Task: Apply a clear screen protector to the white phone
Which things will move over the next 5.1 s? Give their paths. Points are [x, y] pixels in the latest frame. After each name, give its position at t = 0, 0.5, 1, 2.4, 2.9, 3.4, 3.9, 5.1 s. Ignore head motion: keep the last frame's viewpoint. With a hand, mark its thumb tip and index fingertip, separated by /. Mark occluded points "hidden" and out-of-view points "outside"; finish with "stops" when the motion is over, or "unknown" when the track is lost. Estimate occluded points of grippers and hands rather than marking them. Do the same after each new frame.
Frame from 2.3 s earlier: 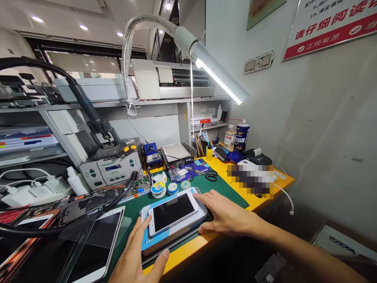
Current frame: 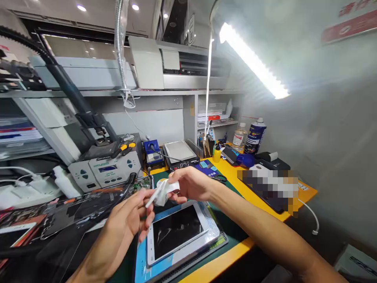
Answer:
white cleaning wipe: [161, 192] [158, 199] [153, 201] [163, 199] [169, 235] [174, 232] [181, 218] [145, 244]
left hand: [149, 192]/[158, 191] [148, 194]/[148, 203] [146, 193]/[148, 204] [137, 203]/[147, 198] [151, 226]/[156, 208] [155, 258]/[162, 214] [154, 258]/[161, 213] [151, 254]/[157, 214]
right hand: [170, 184]/[171, 186] [170, 191]/[175, 190] [159, 189]/[164, 191] [168, 187]/[164, 192] [180, 250]/[167, 228] [176, 279]/[170, 233] [182, 258]/[176, 222] outside/[140, 253]

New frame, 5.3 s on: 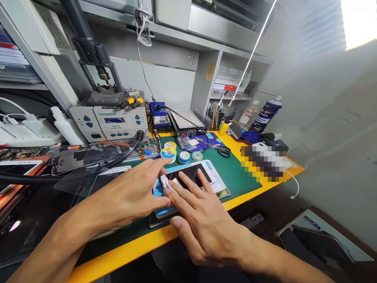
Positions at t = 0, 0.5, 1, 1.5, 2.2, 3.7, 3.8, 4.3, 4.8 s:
white cleaning wipe: [167, 183] [199, 178] [209, 173] [198, 163] [175, 182] [181, 167] [173, 170] [165, 172] [160, 174]
left hand: [167, 195]/[172, 163] [169, 197]/[172, 161] [172, 197]/[174, 177] [175, 196]/[175, 183] [176, 196]/[177, 176] [171, 196]/[175, 165] [170, 196]/[175, 165] [161, 194]/[169, 168] [159, 195]/[168, 163]
right hand: [176, 222]/[165, 191] [205, 210]/[196, 184] [218, 202]/[207, 179] [203, 185]/[198, 165] [180, 219]/[175, 185] [182, 194]/[179, 171] [175, 200]/[172, 173] [165, 202]/[162, 177] [160, 204]/[156, 180]

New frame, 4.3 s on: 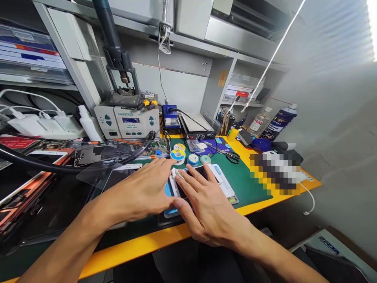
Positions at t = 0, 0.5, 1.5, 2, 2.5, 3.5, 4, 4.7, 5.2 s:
white cleaning wipe: [175, 173] [170, 174] [175, 186] [206, 182] [220, 178] [201, 166] [212, 165] [228, 188] [218, 175]
left hand: [169, 194]/[178, 169] [168, 194]/[177, 165] [178, 197]/[184, 165] [177, 198]/[182, 165] [179, 197]/[183, 172] [186, 198]/[184, 166] [189, 198]/[183, 175] [190, 198]/[185, 174] [192, 199]/[189, 174]
right hand: [174, 202]/[172, 177] [170, 204]/[166, 179] [184, 228]/[175, 196] [216, 212]/[206, 188] [229, 202]/[218, 183] [203, 186]/[199, 168] [216, 183]/[209, 167] [229, 211]/[220, 186] [222, 196]/[214, 176]

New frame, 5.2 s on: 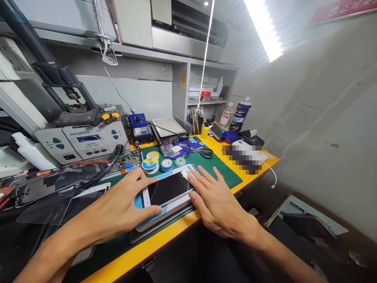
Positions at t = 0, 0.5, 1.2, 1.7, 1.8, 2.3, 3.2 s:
white cleaning wipe: [187, 175] [177, 168] [144, 181] [134, 193] [133, 198] [140, 204] [214, 178]
left hand: [163, 205]/[162, 181] [161, 206]/[159, 177] [147, 204]/[150, 177] [143, 206]/[149, 168] [145, 206]/[151, 171] [147, 208]/[154, 173] [147, 207]/[153, 170]
right hand: [191, 194]/[185, 177] [181, 185]/[178, 171] [146, 205]/[146, 185] [138, 221]/[134, 199] [138, 228]/[135, 204] [147, 236]/[141, 213] [230, 169]/[214, 173]

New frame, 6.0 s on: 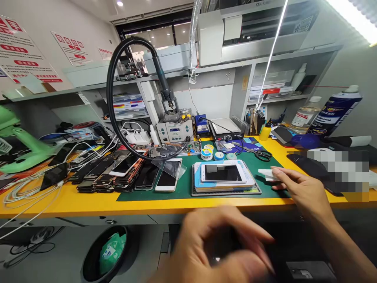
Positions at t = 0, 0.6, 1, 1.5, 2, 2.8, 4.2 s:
white cleaning wipe: [267, 175] [273, 166] [273, 166] [273, 166] [273, 166] hidden hidden
clear screen protector: [151, 163] [159, 163] [159, 157] [219, 170] [220, 168] [223, 176] [220, 181]
left hand: [256, 257]/[259, 236] [160, 169]/[162, 168] [160, 166]/[162, 164] [202, 170]/[203, 168] [210, 171]/[210, 171] [204, 157]/[204, 162] [207, 163]/[200, 166]
right hand: [271, 169]/[271, 168] [282, 162]/[281, 161] [291, 157]/[287, 159] [235, 159]/[237, 161] [234, 156]/[236, 156] [238, 159]/[239, 161] [239, 162]/[238, 162]

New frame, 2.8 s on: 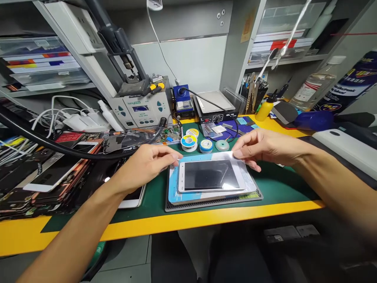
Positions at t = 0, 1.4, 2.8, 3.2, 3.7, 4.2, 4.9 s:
left hand: [182, 154]/[183, 159] [187, 164]/[178, 164] stops
right hand: [235, 157]/[236, 158] [235, 160]/[232, 159] [230, 162]/[229, 160] [230, 161]/[230, 161] [230, 163]/[230, 161] stops

